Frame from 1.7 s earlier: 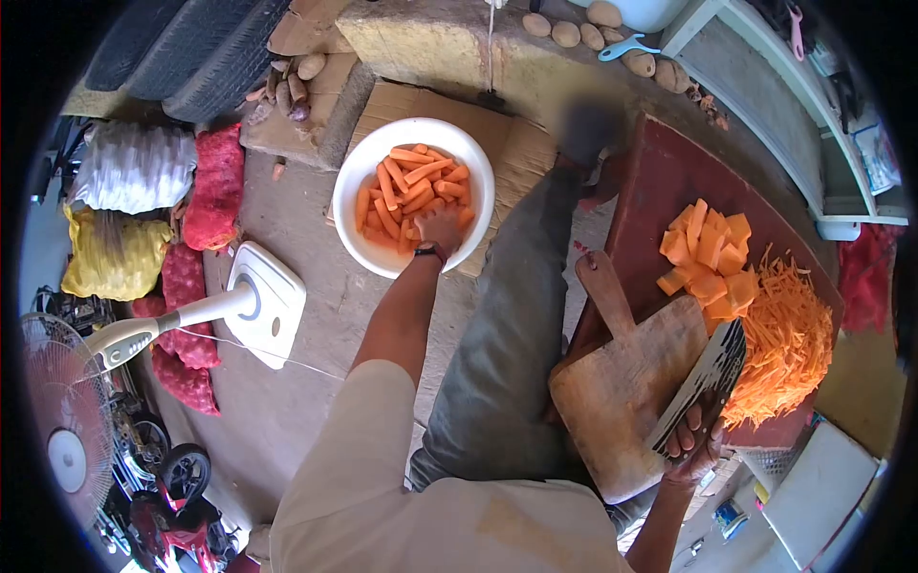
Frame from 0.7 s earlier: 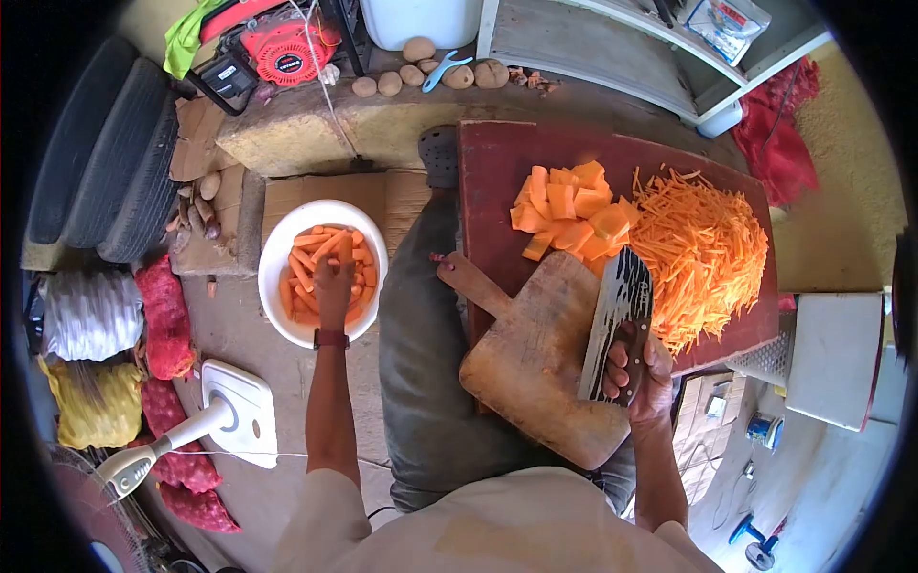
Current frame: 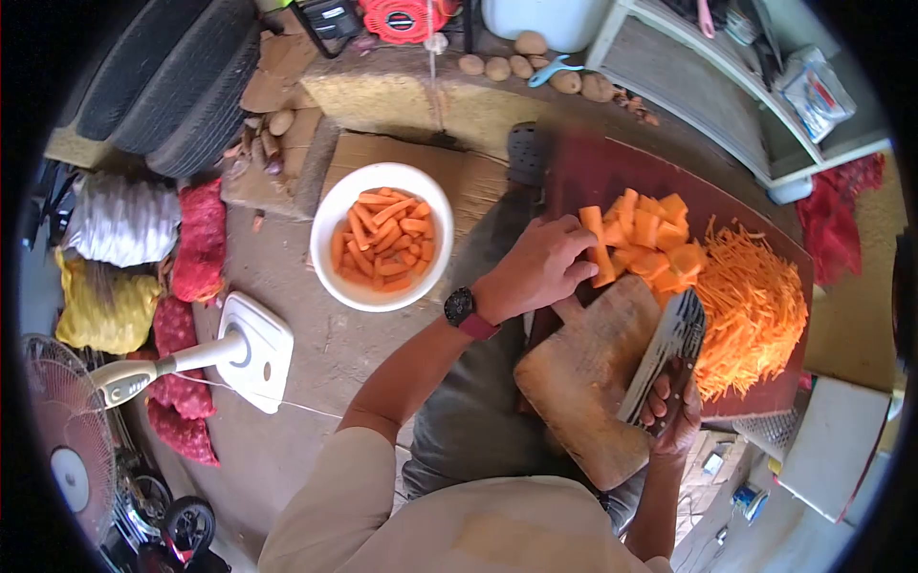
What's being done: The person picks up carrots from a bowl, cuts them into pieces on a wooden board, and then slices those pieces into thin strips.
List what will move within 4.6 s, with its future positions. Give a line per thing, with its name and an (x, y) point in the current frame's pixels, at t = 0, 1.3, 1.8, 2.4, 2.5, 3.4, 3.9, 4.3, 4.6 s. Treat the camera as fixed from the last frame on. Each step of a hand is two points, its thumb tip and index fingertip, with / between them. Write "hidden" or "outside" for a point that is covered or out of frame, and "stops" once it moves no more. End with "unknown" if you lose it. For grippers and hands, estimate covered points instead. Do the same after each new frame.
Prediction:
left hand: (591, 265)/(597, 244) (412, 246)/(417, 231) (414, 247)/(414, 234) (588, 192)/(617, 180) (587, 192)/(617, 178) (396, 245)/(399, 230) (401, 237)/(398, 233) (410, 228)/(399, 211) (521, 172)/(504, 140)

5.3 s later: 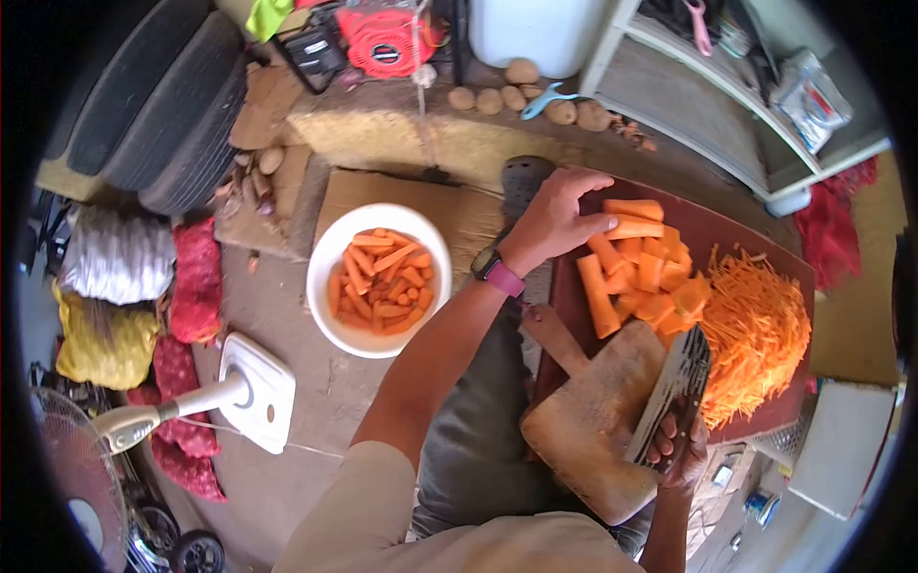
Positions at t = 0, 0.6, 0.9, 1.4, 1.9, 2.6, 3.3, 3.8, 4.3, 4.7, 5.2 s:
handful of thick carrot chunks: hidden hidden hidden hidden hidden hidden hidden hidden hidden (471, 237) (654, 285)
left hand: (610, 218)/(607, 180) (373, 276)/(357, 262) (377, 278)/(356, 261) (359, 298)/(349, 273) (373, 313)/(359, 299) (425, 279)/(402, 266) (434, 300)/(434, 292) (426, 298)/(418, 288) (404, 266)/(385, 255) (487, 241)/(462, 215) (653, 297)/(656, 267)

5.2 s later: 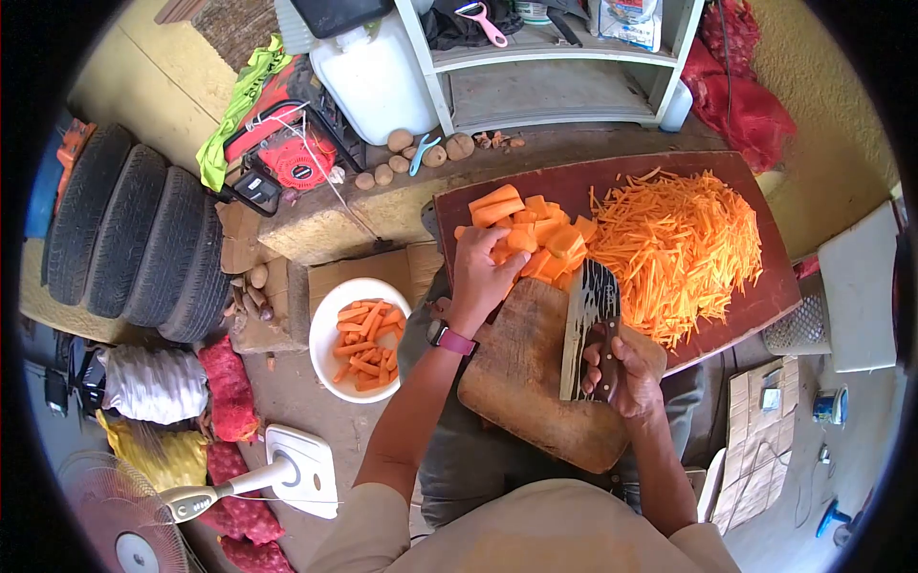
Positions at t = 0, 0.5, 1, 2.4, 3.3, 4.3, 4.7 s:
large kitchen knife: (590, 328) (592, 330) (594, 335) (606, 395) (612, 408) (589, 378) (609, 400)
wooden cutting board: (545, 371) (545, 371) (548, 372) (567, 383) stops
short carrot piece: hidden hidden hidden (552, 357) (577, 384) stops
left hand: (521, 255)/(507, 231) (495, 260)/(481, 249) (499, 303)/(486, 282) (552, 368)/(555, 335) (573, 398)/(581, 377) stops
right hand: (621, 335)/(596, 327) (617, 337)/(597, 326) (618, 339)/(598, 329) (620, 418)/(612, 401) (627, 459)/(633, 425) (602, 415)/(602, 384) (630, 443)/(628, 413)

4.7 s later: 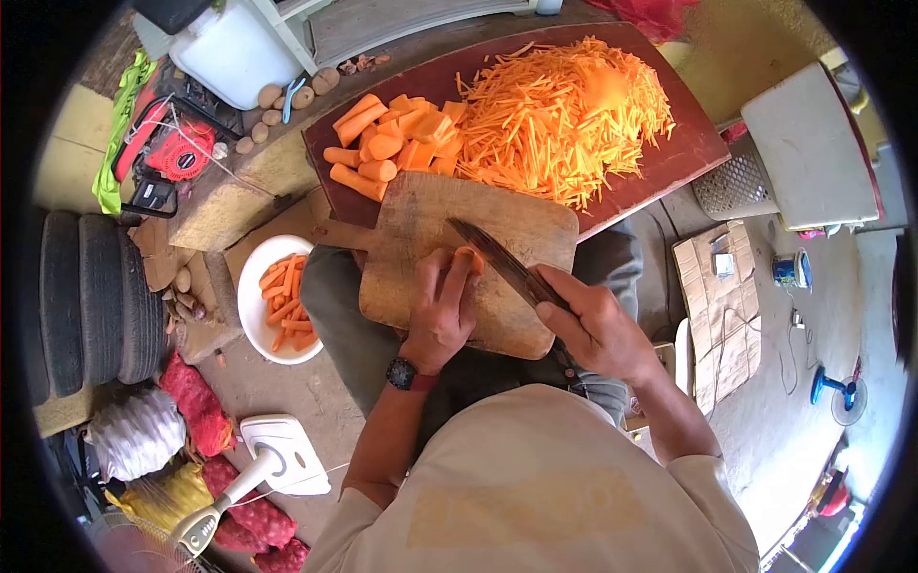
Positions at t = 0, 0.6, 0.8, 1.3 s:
large kitchen knife: (502, 264) (493, 266) (492, 269) (481, 257)
right hand: (543, 309)/(531, 276) (532, 319)/(524, 283) (531, 318)/(523, 282) (513, 298)/(505, 264)

